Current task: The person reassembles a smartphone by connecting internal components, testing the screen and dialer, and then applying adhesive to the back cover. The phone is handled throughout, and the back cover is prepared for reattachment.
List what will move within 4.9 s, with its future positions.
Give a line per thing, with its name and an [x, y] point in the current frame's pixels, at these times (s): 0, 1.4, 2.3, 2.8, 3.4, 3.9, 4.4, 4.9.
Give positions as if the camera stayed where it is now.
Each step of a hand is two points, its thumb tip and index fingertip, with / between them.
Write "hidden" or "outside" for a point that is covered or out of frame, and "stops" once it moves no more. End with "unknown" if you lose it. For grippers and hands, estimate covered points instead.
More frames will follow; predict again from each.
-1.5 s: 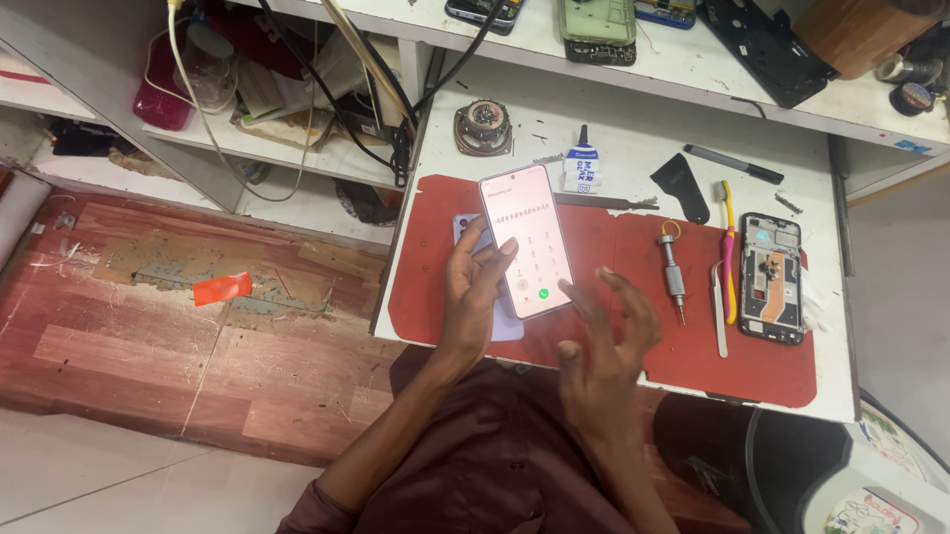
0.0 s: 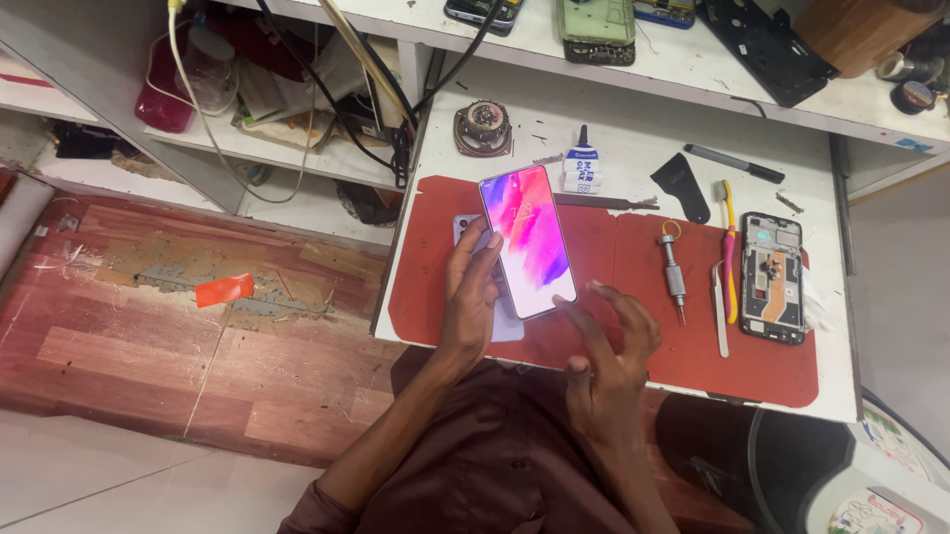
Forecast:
smartphone with its back removed: [528, 242] [531, 262] [531, 257] [526, 252] [514, 243] stops
left hand: [491, 244]/[491, 216] [500, 246]/[512, 225] [499, 241]/[517, 223] [502, 240]/[498, 210] [487, 231]/[494, 200] [485, 229]/[503, 201] [486, 232]/[499, 202] [486, 228]/[509, 204]
right hand: [573, 352]/[562, 302] [567, 298]/[560, 261] [528, 334]/[519, 283] [618, 339]/[582, 291] [524, 330]/[510, 268] [543, 339]/[527, 286] [538, 335]/[524, 269] [568, 332]/[549, 284]

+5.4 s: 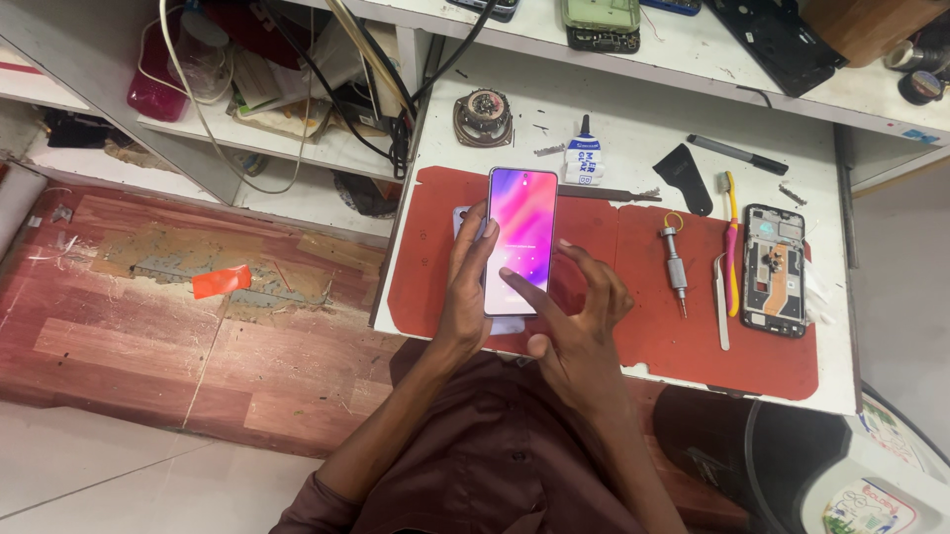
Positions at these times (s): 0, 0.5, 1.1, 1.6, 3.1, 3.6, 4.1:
right hand: [525, 339]/[510, 279] [558, 324]/[546, 262] [530, 345]/[511, 288] [558, 324]/[546, 271] [580, 322]/[568, 249] [666, 288]/[573, 249] [680, 288]/[576, 253]

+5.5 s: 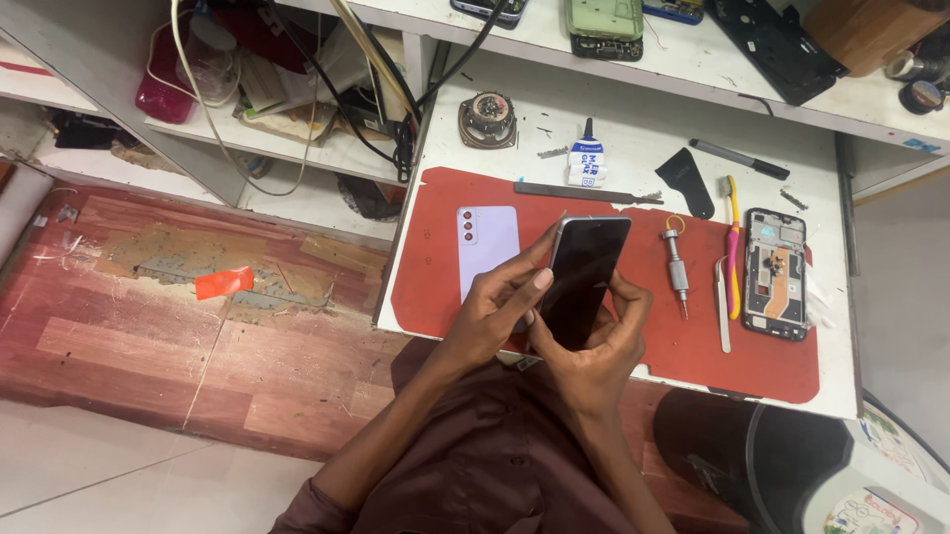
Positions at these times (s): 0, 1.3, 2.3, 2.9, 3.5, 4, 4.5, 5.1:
smartphone with its back removed: [579, 282] [565, 278] [600, 272] [605, 256] [563, 277] [560, 270] [557, 273] [568, 255]
lavender phone back cover with gray inside: [488, 261] [488, 261] [488, 261] [496, 272] [465, 271] [437, 258] [437, 256] [479, 339]
left hand: [545, 278]/[553, 226] [523, 255]/[531, 214] [509, 243]/[517, 205] [531, 262]/[468, 200] [472, 247]/[434, 217] [417, 202]/[397, 166] [411, 199]/[396, 166] [468, 227]/[470, 223]
right hand: [531, 306]/[605, 271] [515, 307]/[602, 260] [607, 280]/[632, 254] [606, 268]/[624, 237] [543, 311]/[555, 256] [530, 299]/[553, 247] [523, 298]/[589, 250] [495, 357]/[498, 286]

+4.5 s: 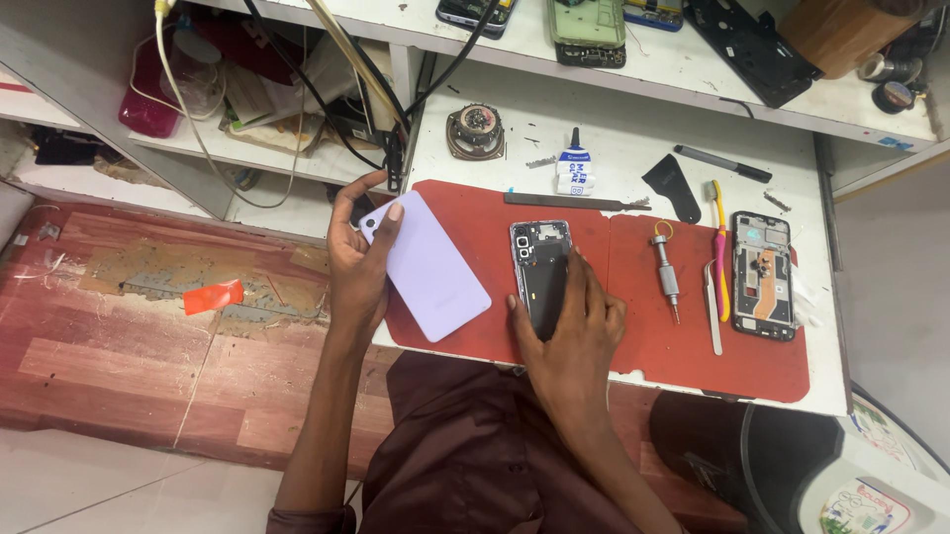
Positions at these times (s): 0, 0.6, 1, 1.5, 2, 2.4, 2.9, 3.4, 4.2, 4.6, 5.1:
smartphone with its back removed: [545, 279] [567, 266] stops
lavender phone back cover with gray inside: [426, 266] [466, 347] [480, 392] [596, 312] [609, 260] [652, 241] [676, 246] [632, 276] [703, 271] [716, 268] [728, 292]
left hand: [398, 209]/[382, 176] [456, 237]/[458, 231] [523, 210]/[528, 213] [551, 322]/[557, 296] [545, 300]/[553, 249] [549, 325]/[562, 283] [546, 309]/[563, 300] [538, 297]/[551, 304] [567, 315]/[575, 326] [562, 316]/[592, 299] [565, 322]/[585, 317]
right hand: [513, 304]/[577, 254] [487, 364]/[488, 293] [498, 351]/[500, 322] [645, 256]/[622, 268] [633, 249]/[628, 214] [677, 243]/[684, 204] [692, 270]/[699, 240] [637, 306]/[671, 274] [721, 294]/[717, 270] [731, 293]/[744, 260] [736, 328]/[761, 304]

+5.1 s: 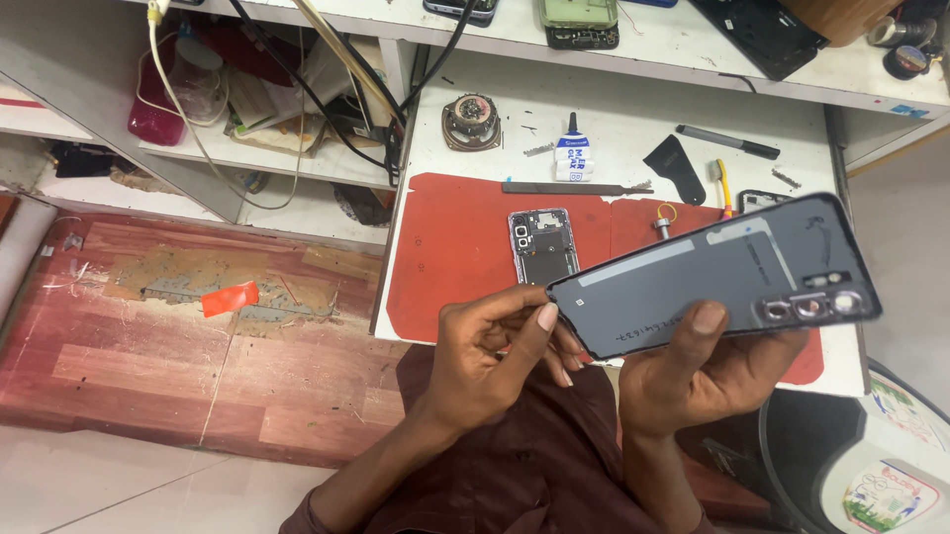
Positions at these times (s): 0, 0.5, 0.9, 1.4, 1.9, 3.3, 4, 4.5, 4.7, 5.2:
lavender phone back cover with gray inside: [710, 277] [699, 323] [683, 312] [679, 296] [682, 301] [680, 305] [649, 329] [659, 322] [650, 315] [660, 316]
left hand: [549, 314]/[571, 308] [541, 316]/[558, 300] [533, 316]/[547, 308] [530, 306]/[555, 298] [538, 309]/[552, 289] [535, 302]/[537, 285] [524, 291]/[523, 280] [528, 280]/[532, 275] [520, 272]/[519, 273] [541, 320]/[535, 286]
right hand: [721, 315]/[749, 289] [704, 345]/[787, 320] [688, 335]/[738, 307] [686, 320]/[719, 297] [686, 323]/[730, 303] [678, 327]/[737, 307] [647, 340]/[720, 325] [649, 334]/[728, 324] [601, 322]/[672, 284] [589, 301]/[646, 252]

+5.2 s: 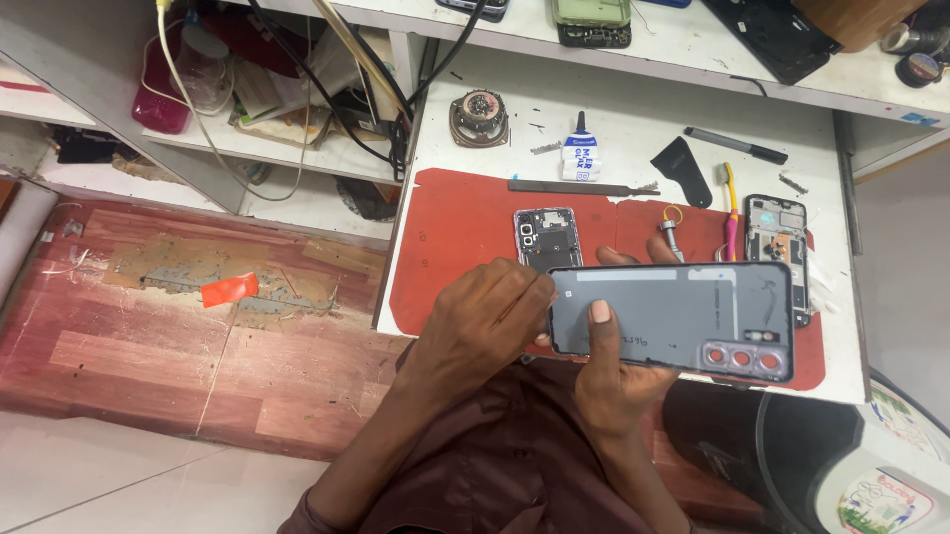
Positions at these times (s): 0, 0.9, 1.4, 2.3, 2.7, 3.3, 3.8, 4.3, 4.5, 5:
lavender phone back cover with gray inside: [671, 317] [685, 339] [677, 335] [528, 230] [500, 221] [518, 223] [524, 222] [505, 215] stops
left hand: [550, 319]/[545, 284] [551, 344]/[552, 318] [548, 369]/[551, 346] [502, 251]/[545, 223] [484, 239]/[525, 200] [483, 231]/[549, 211] [491, 236]/[566, 210] [478, 236]/[543, 209] [478, 241]/[537, 205] [488, 249]/[542, 208]
right hand: [599, 301]/[658, 253] [614, 307]/[686, 275] [612, 305]/[681, 268] [571, 267]/[616, 199] [538, 314]/[542, 299] [566, 301]/[552, 294] [587, 291]/[580, 297] [621, 290]/[592, 276] [573, 298]/[587, 264] [561, 296]/[559, 288]

